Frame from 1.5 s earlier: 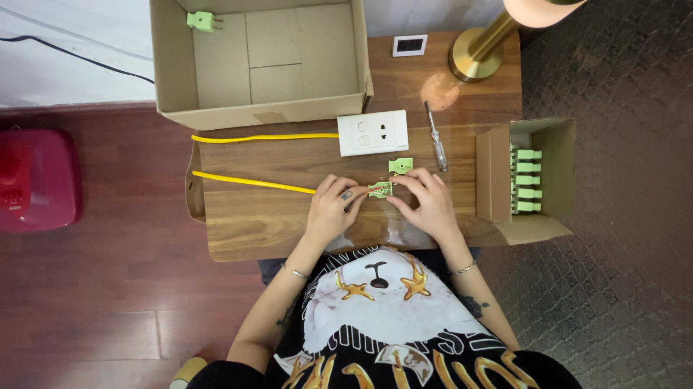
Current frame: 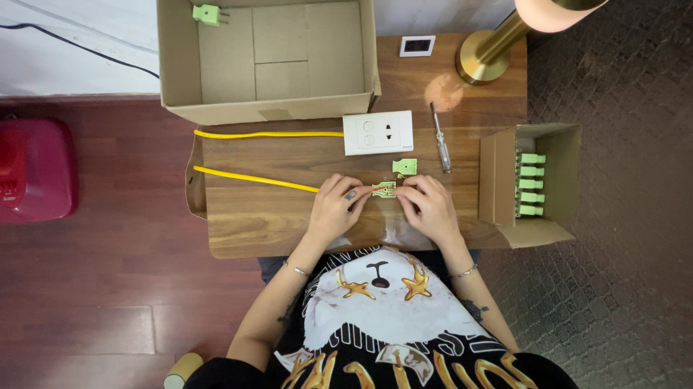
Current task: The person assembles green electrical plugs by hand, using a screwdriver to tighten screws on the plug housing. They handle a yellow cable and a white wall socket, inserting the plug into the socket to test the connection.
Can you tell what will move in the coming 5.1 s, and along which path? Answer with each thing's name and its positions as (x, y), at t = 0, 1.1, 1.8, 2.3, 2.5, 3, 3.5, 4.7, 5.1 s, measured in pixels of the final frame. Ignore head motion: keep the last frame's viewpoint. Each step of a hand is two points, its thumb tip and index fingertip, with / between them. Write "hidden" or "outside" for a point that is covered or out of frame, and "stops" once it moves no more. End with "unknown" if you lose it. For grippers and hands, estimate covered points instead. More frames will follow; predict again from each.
right hand: (399, 195)/(396, 193) (404, 185)/(404, 185) (396, 190)/(395, 188) (394, 191)/(394, 187) (394, 191)/(394, 186) (394, 193)/(395, 186) (415, 175)/(410, 165) (408, 178)/(415, 161) (399, 188)/(403, 170)

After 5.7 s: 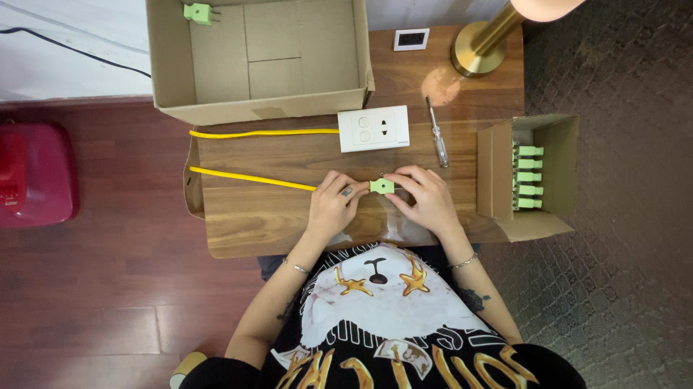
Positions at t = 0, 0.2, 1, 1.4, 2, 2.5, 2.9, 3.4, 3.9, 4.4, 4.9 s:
left hand: (364, 187)/(368, 185) (365, 187)/(368, 185) (379, 201)/(382, 189) (377, 194)/(377, 197) (381, 198)/(379, 197) (379, 176)/(379, 174) (378, 177)/(374, 173) (380, 194)/(378, 188) (378, 198)/(378, 188) (376, 199)/(378, 189) (372, 197)/(374, 195)
right hand: (388, 194)/(385, 177) (386, 194)/(385, 178) (389, 197)/(388, 187) (392, 195)/(391, 192) (386, 193)/(387, 181) stops

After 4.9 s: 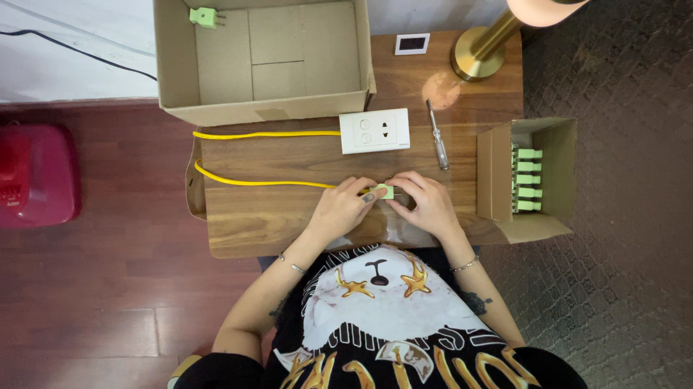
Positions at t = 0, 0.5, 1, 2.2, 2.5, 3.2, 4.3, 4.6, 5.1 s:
green plug body with prongs: (384, 192) (384, 189) (380, 171) (380, 171) (380, 169) stops
green plug cover: (384, 191) (384, 188) (380, 171) (380, 171) (380, 169) stops
clear-handled screwdriver: (437, 138) (437, 138) (437, 138) (437, 138) (437, 136) (437, 166) (403, 184) stops
left hand: (373, 199)/(375, 197) (378, 197)/(379, 187) (375, 181)/(375, 172) (380, 183)/(378, 172) (376, 181)/(374, 171) stops
right hand: (389, 201)/(387, 184) (397, 185)/(397, 171) (393, 178)/(394, 175) (386, 173)/(393, 170) (434, 149)/(445, 142) (443, 178)/(449, 173) (409, 193)/(412, 183) (401, 192)/(414, 182) (406, 188)/(415, 175)

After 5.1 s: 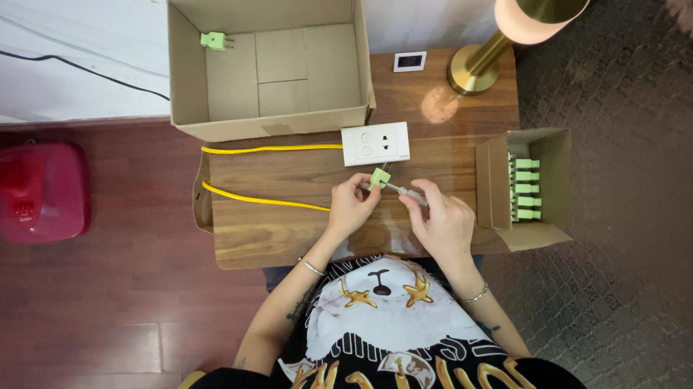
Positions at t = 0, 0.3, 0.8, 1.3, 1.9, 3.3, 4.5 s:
right hand: (406, 199)/(414, 186) (412, 200)/(413, 188) (410, 200)/(409, 187) (407, 196)/(408, 181) (408, 197)/(407, 192) (396, 192)/(418, 202) (403, 195)/(414, 197)

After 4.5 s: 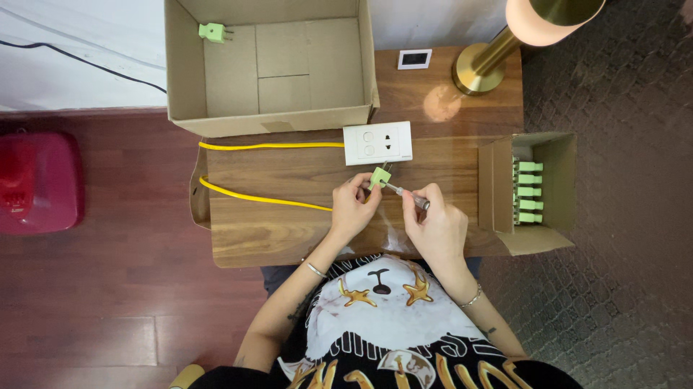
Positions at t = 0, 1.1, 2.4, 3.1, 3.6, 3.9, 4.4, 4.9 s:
green plug body with prongs: (380, 177) (381, 178) (402, 148) (395, 140) stops
green plug cover: (380, 177) (381, 178) (402, 148) (395, 140) stops
yellow cable: (266, 199) (267, 201) (293, 175) (290, 159) stops
clear-handled screwdriver: (405, 194) (439, 163) hidden (439, 164) stops
left hand: (375, 189)/(375, 178) (377, 190)/(376, 179) (384, 199)/(386, 191) (376, 162)/(357, 136) (375, 161)/(367, 136) (376, 159)/(369, 134) (376, 160)/(366, 137) (369, 147)/(356, 134)
right hand: (406, 197)/(417, 200) (436, 172)/(445, 176) (400, 150)/(401, 141) (384, 145)/(393, 134) stops

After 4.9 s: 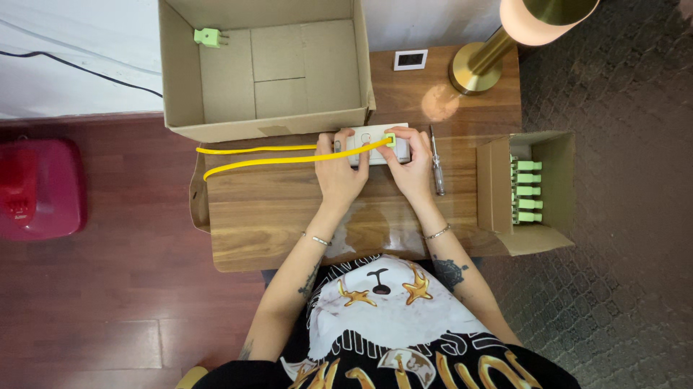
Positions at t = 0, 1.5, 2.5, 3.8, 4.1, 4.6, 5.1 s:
left hand: (366, 147)/(352, 134) (379, 165)/(358, 135) stops

